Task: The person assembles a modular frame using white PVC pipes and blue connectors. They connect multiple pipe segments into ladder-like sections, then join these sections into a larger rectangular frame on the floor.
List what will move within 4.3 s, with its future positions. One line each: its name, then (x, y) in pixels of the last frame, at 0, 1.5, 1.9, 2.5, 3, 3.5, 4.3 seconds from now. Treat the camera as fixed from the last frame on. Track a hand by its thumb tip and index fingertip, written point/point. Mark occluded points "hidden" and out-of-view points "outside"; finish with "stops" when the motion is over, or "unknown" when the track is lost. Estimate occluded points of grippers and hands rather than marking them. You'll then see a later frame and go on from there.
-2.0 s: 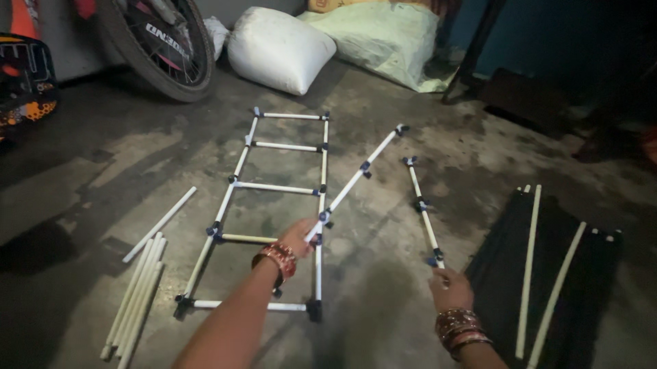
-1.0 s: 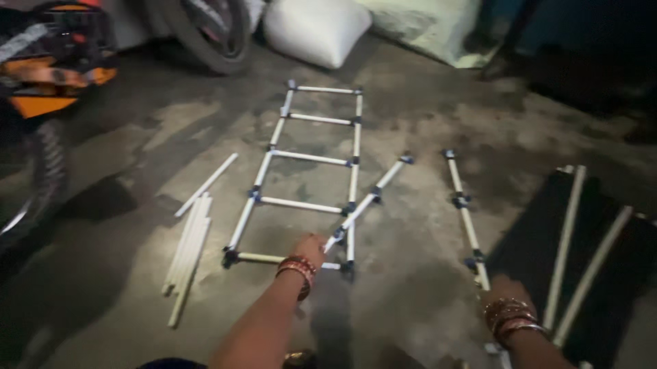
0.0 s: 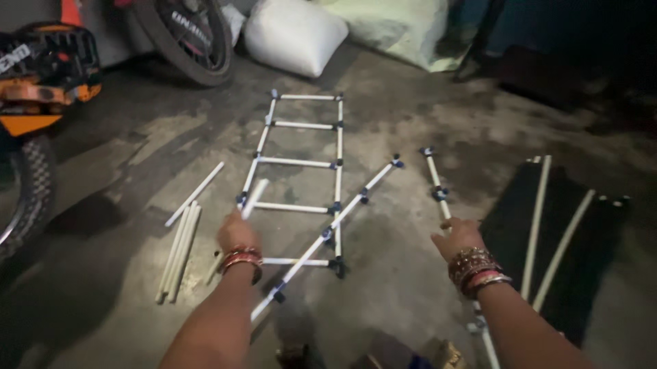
long white pipe rail with blue connectors: (327, 235) (350, 208) (350, 211) (372, 192) (397, 166) stops
long white pipe rail with blue connectors: (452, 236) (451, 256) (459, 289) (466, 301) (466, 289) (480, 272) (494, 270)
short white pipe: (237, 232) (332, 219) (329, 224) (350, 211) (383, 199) (397, 183) (411, 176)
left hand: (244, 227)/(242, 217) (342, 212)/(343, 209) (340, 223)/(340, 220) (367, 205)/(368, 200) (395, 198)/(402, 194) (410, 186)/(420, 177) (424, 180)/(435, 176)
right hand: (433, 237)/(445, 224) (449, 253)/(452, 239) (468, 293)/(465, 291) (460, 239)/(468, 241) (438, 203)/(442, 200) (453, 187)/(452, 190) (464, 180)/(467, 180)

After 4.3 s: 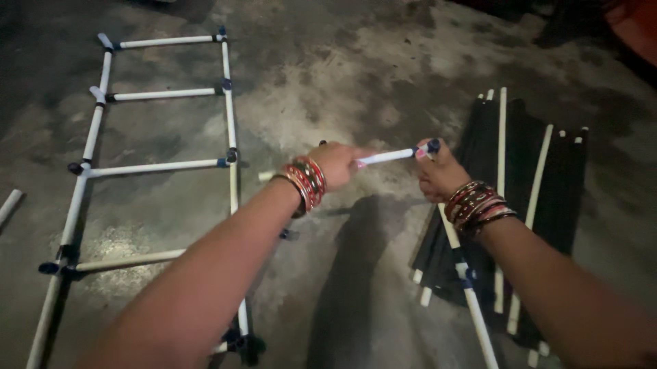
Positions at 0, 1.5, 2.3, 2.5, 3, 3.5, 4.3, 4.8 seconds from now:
long white pipe rail with blue connectors: (284, 234) (289, 236) (279, 246) (279, 246) (277, 255) (285, 268) (270, 310) (258, 310)
long white pipe rail with blue connectors: (469, 290) (479, 266) (482, 266) (480, 265) (487, 258) (461, 254) (457, 290) (464, 279)
short white pipe: (339, 165) (387, 166) (388, 165) (391, 164) (395, 144) (373, 151) (367, 155) (368, 123)
left hand: (359, 165)/(375, 154) (323, 153)/(318, 144) (316, 160)/(311, 151) (320, 158)/(323, 154) (321, 138)/(323, 137) (314, 148)/(313, 147) (282, 261)/(268, 243) (267, 262)/(266, 243)
right hand: (416, 155)/(421, 152) (452, 169)/(452, 170) (455, 171)/(456, 170) (460, 168)/(459, 168) (463, 149)/(464, 150) (437, 145)/(441, 145) (452, 293)/(467, 286) (457, 283)/(458, 283)

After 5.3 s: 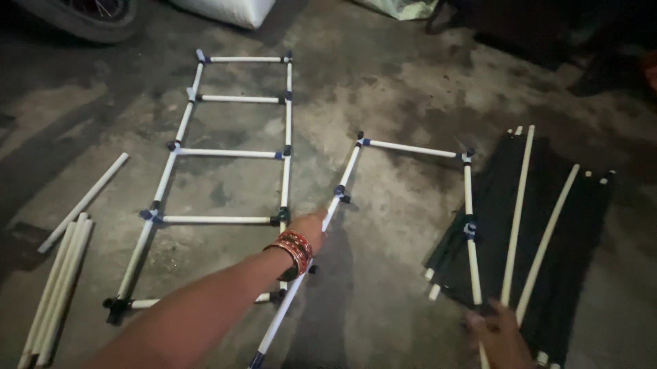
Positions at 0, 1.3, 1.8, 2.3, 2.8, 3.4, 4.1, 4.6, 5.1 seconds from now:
long white pipe rail with blue connectors: (304, 270) (277, 227) (270, 223) (287, 224) (277, 232) (277, 191) (325, 163) (320, 172) (338, 167)
long white pipe rail with blue connectors: (478, 307) (416, 233) (421, 235) (435, 240) (426, 246) (435, 235) (448, 199) stops
short white pipe: (413, 149) (347, 109) (354, 106) (371, 110) (358, 117) (372, 104) (400, 94) stops
left hand: (323, 236)/(323, 219) (278, 197)/(264, 189) (263, 253)/(260, 239) (283, 251)/(277, 237) (257, 312)/(252, 297) (239, 259)/(244, 248) (308, 216)/(304, 210) (312, 234)/(306, 224) (284, 161)/(281, 147)
right hand: (476, 306)/(485, 306) (416, 261)/(422, 254) (419, 266)/(428, 263) (432, 270)/(438, 264) (430, 286)/(432, 269) (436, 272)/(441, 255) (446, 224)/(450, 219) (452, 219)/(459, 209) (409, 166)/(419, 144)

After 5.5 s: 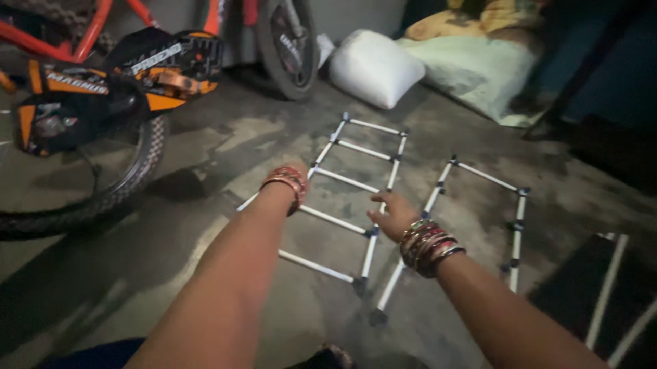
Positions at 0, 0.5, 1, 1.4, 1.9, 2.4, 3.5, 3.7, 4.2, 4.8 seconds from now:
long white pipe rail with blue connectors: (514, 265) (514, 265) (514, 265) (514, 265) (514, 265) (514, 265) (541, 286) stops
short white pipe: (246, 241) (249, 229) (241, 223) (358, 186) (456, 201) (491, 219) (490, 218) (490, 218) (497, 211) (497, 213)
left hand: (299, 189)/(300, 185) (247, 242)/(245, 237) (238, 233)/(231, 229) (357, 191)/(356, 188) (447, 205)/(443, 202) (478, 230)/(487, 223) (485, 221)/(491, 222) (483, 219)/(486, 226) (499, 215)/(499, 219) (497, 217)/(497, 221)
right hand: (371, 215)/(375, 200) (317, 233)/(321, 222) (357, 226)/(362, 216) (495, 227)/(503, 218) (583, 268)/(592, 263) (550, 261)/(565, 249) (541, 241)/(540, 238) stops

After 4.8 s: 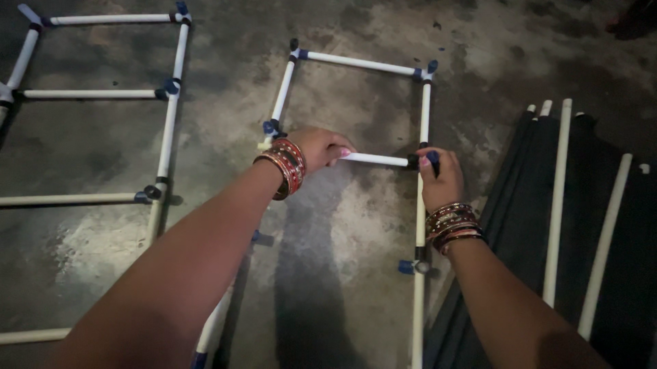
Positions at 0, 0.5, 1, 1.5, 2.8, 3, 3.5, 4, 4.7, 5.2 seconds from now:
long white pipe rail with blue connectors: (249, 237) (249, 237) (249, 237) (249, 237) (249, 237) (249, 237) (267, 123) (259, 247) (259, 254) (255, 253)
long white pipe rail with blue connectors: (420, 264) (419, 265) (419, 264) (420, 269) (420, 275) (420, 269) (450, 254) stops
short white pipe: (337, 154) (339, 152) (339, 153) (339, 149) (342, 156) (340, 154) (353, 148) (366, 158) (365, 171) (364, 174)
left hand: (346, 151)/(351, 152) (350, 149)/(354, 152) (354, 158)/(353, 149) (358, 150)/(348, 162) (366, 166)/(364, 158) (361, 164)/(365, 142) (280, 123)/(278, 107) (299, 140)/(276, 137) (297, 148)/(292, 134) (289, 150)/(292, 151)
right hand: (424, 160)/(421, 157) (422, 162)/(420, 156) (423, 161)/(420, 156) (422, 163)/(421, 158) (419, 167)/(419, 162) (418, 165)/(419, 158) (355, 159)/(360, 135) (342, 153)/(333, 144) (335, 167)/(324, 154) (343, 169)/(325, 162)

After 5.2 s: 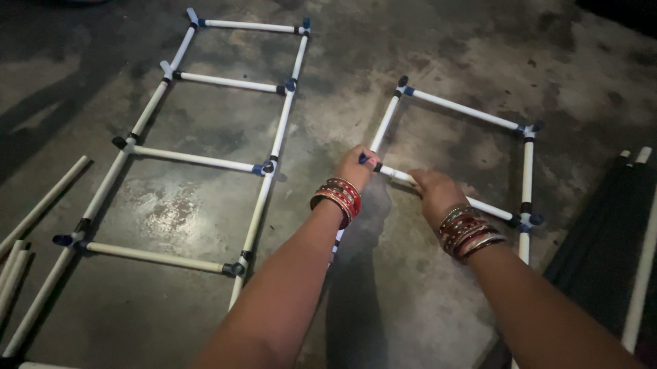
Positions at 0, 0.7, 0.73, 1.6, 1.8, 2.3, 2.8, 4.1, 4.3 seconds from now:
long white pipe rail with blue connectors: (335, 246) (378, 154) (377, 155) (336, 256) (337, 251) (339, 252) (342, 258) hidden hidden
long white pipe rail with blue connectors: (518, 323) (518, 323) (518, 323) (518, 323) (518, 323) (518, 323) (532, 344) hidden hidden
short white pipe: (465, 110) (465, 110) (465, 110) (465, 110) (465, 110) (465, 110) (508, 94) hidden hidden
short white pipe: (447, 193) (451, 196) (450, 196) (448, 194) (449, 195) (451, 196) (464, 192) hidden hidden
left hand: (373, 160)/(375, 162) (377, 164)/(380, 162) (377, 164)/(381, 162) (381, 168)/(379, 164) (378, 164)/(383, 162) (380, 165)/(384, 164) (391, 147)/(397, 147) unknown
right hand: (427, 185)/(409, 176) (413, 188)/(412, 175) (414, 188)/(413, 175) (412, 188)/(416, 180) (412, 187)/(417, 179) (430, 191)/(443, 173) (537, 213)/(543, 240) unknown

